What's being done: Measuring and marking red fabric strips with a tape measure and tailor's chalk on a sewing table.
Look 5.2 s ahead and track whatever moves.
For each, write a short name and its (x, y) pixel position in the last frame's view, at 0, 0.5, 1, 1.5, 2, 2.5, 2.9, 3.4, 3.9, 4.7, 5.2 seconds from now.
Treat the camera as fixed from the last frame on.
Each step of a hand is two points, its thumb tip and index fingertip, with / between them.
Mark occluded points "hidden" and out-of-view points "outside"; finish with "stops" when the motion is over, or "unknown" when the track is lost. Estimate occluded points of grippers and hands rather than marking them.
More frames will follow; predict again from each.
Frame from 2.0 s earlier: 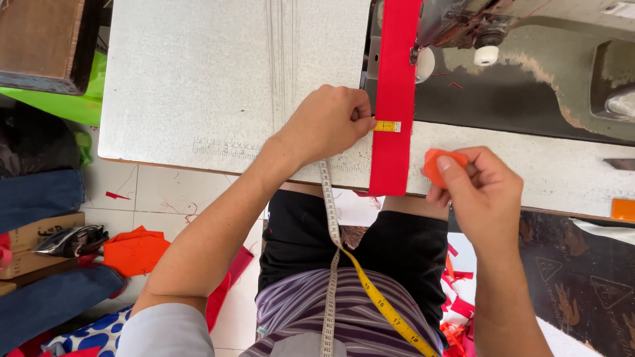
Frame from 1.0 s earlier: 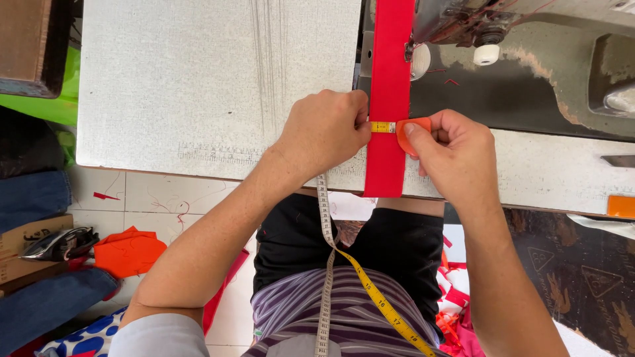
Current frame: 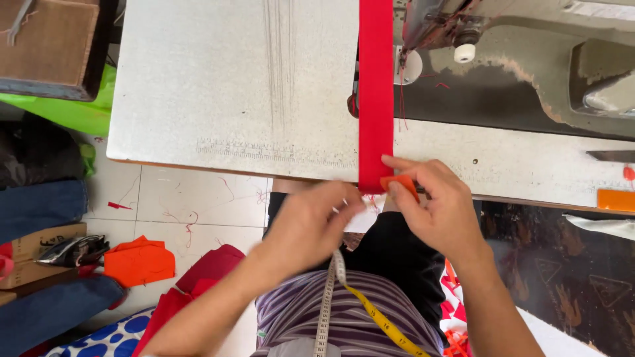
long red fabric strip: (376, 94) (378, 99) (378, 100) (378, 100) (378, 100) (386, 110) (363, 95) (364, 107) stops
orange tailor's chalk: (400, 185) (405, 203) (405, 198) (412, 152) (398, 128) (399, 128) (403, 157) (382, 197) (385, 195) (390, 129) (387, 127)
yellow and white tape measure: (340, 268) (338, 220) (328, 219) (330, 217) (330, 214) (330, 211) (352, 257) (303, 232) (306, 216) (326, 209) (321, 210)
left hand: (358, 210)/(359, 206) (358, 125)/(353, 128) (355, 126)/(352, 131) (356, 127)/(350, 133) (355, 125)/(349, 132) (375, 96)/(370, 96) (368, 185)/(361, 188) (341, 126)/(338, 128) (343, 123)/(338, 126) stops
right hand: (390, 181)/(391, 191) (394, 199)/(399, 208) (395, 194)/(402, 204) (408, 145)/(409, 156) (399, 125)/(397, 134) (393, 128)/(403, 140) (398, 157)/(387, 136) (371, 193)/(378, 199) (376, 192)/(379, 199) (389, 125)/(390, 136) (386, 125)/(384, 134)

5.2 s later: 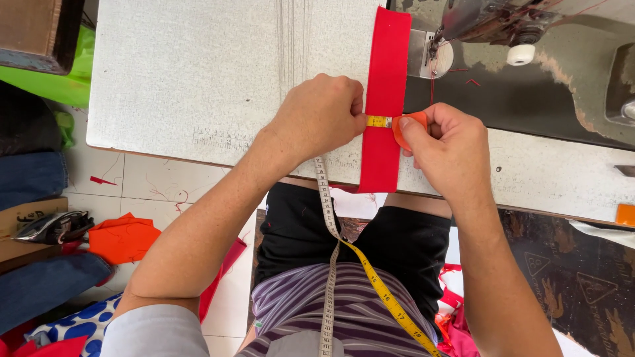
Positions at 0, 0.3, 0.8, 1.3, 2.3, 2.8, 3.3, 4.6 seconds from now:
long red fabric strip: (385, 99) (386, 127) (360, 139) (352, 152) (345, 154) (345, 154) (345, 154) (375, 134)
orange tailor's chalk: (408, 128) (411, 125) (393, 182) (382, 183) (372, 178) (371, 177) (386, 137) (490, 187)
yellow and white tape measure: (328, 212) (326, 210) (332, 264) (302, 211) (316, 213) (319, 213) (318, 215) (355, 255)
left hand: (355, 115)/(351, 123) (392, 87)/(379, 92) (367, 182)/(352, 188) (334, 110)/(329, 112) (326, 113)/(324, 120) (326, 112)/(324, 120) (328, 114)/(323, 122) (371, 168)/(376, 151)
right hand: (408, 125)/(404, 136) (405, 124)/(419, 144) (388, 180)/(382, 188) (367, 176)/(371, 183) (361, 169)/(366, 179) (359, 169)/(364, 178) (383, 129)/(383, 141) (500, 181)/(505, 158)

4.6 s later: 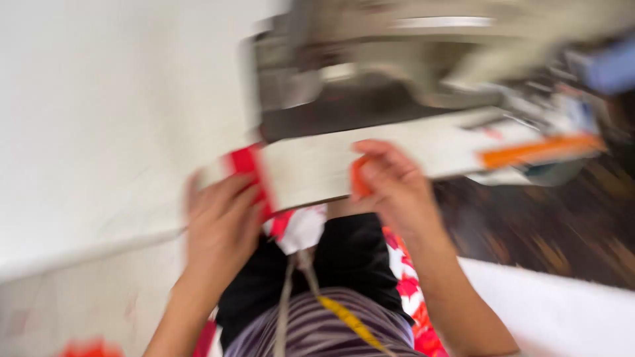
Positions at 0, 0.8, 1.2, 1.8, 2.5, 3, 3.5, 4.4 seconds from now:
long red fabric strip: (253, 174) (211, 157) (232, 171) (221, 191) (156, 161) (168, 139) stops
orange tailor's chalk: (361, 177) (569, 236) outside (356, 282) hidden hidden (214, 182) (215, 134)
long black ruler: hidden (573, 83) outside (262, 188) (147, 142) (148, 150) stops
left hand: (264, 203)/(260, 187) (218, 182)/(213, 168) (222, 168)/(218, 144) (177, 157)/(169, 129) (154, 102)/(134, 69) (163, 155)/(136, 99) (160, 152)/(120, 68) (157, 153)/(124, 69)
right hand: (364, 169)/(361, 150) (590, 131)/(586, 145) outside (337, 257)/(342, 264) (178, 183)/(169, 166) (180, 173)/(170, 162) (181, 169)/(170, 155) (210, 134)/(207, 116)

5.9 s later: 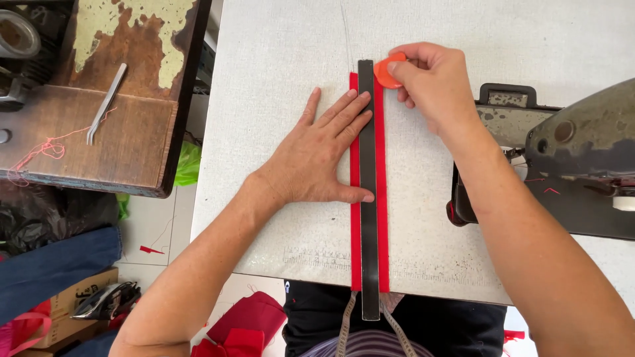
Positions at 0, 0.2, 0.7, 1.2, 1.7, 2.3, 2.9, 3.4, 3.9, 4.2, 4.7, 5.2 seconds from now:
orange tailor's chalk: (389, 69) (388, 76) (388, 75) (389, 108) (392, 222) (407, 217) (402, 228) (405, 224) (399, 224) (399, 187) (395, 85) (395, 85)
right hand: (392, 63)/(387, 59) (390, 71)/(386, 65) (387, 70)/(388, 70) (388, 102)/(390, 105) (388, 219)/(390, 223) (404, 214)/(406, 210) (395, 230)/(396, 223) (405, 223)/(403, 222) (393, 226)/(394, 225) (392, 186)/(390, 185) (390, 82)/(386, 82) (389, 79)/(389, 81)

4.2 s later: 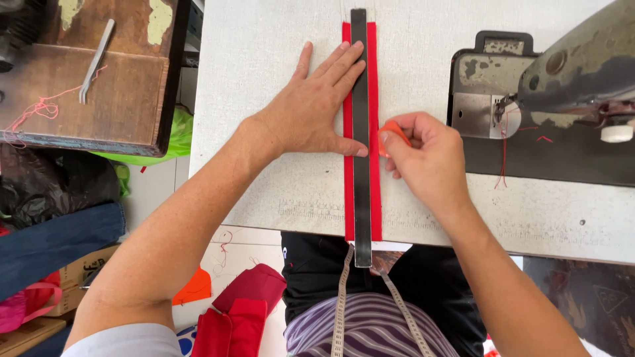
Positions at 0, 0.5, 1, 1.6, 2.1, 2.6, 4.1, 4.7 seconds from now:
long red fabric strip: (374, 131) (374, 131) (374, 131) (374, 131) (374, 131) (351, 94) (403, 136) (403, 136)
orange tailor's chalk: (392, 135) (389, 30) (388, 30) (393, 161) (414, 178) (392, 58) (394, 211) (401, 198)
long black ruler: (361, 138) (361, 138) (361, 138) (361, 138) (361, 138) (369, 21) (367, 140) (371, 136)
left hand: (369, 157)/(363, 59) (369, 156)/(362, 60) (368, 157)/(362, 60) (368, 158)/(362, 62) (368, 152)/(365, 56) (372, 25)/outside (374, 149)/(369, 57) (374, 146)/(373, 49)
right hand: (385, 134)/(383, 134) (383, 27)/(379, 28) (382, 24)/(383, 26) (384, 162)/(383, 161) (418, 177)/(414, 178) (404, 47)/(397, 56) (392, 208)/(388, 205) (407, 201)/(398, 192)

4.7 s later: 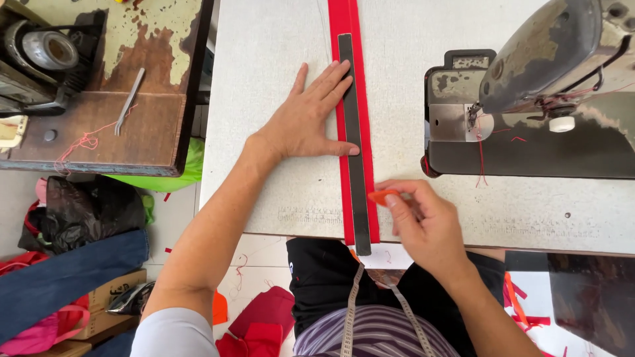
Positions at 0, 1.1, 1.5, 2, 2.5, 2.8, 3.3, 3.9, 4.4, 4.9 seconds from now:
orange tailor's chalk: (384, 196) (393, 210) (387, 203) (398, 224) (407, 227) (423, 234) (416, 223) (378, 213) (368, 137) (358, 9)
long black ruler: (354, 144) (353, 137) (348, 116) (349, 119) (349, 123) (349, 129) (350, 129) (348, 118) stops
left hand: (360, 154)/(353, 73) (360, 152)/(351, 72) (354, 121)/(347, 44) (353, 124)/(347, 51) (359, 136)/(349, 53) (355, 138)/(353, 51) (356, 138)/(354, 50) (356, 137)/(348, 50) (359, 139)/(349, 56) (352, 137)/(345, 50)
right hand: (390, 198)/(382, 191) (404, 210)/(400, 208) (398, 202)/(391, 201) (411, 225)/(405, 219) (422, 225)/(416, 223) (438, 230)/(432, 225) (421, 226)/(424, 210) (375, 215)/(377, 214) (363, 135)/(368, 136) (354, 6)/(360, 12)

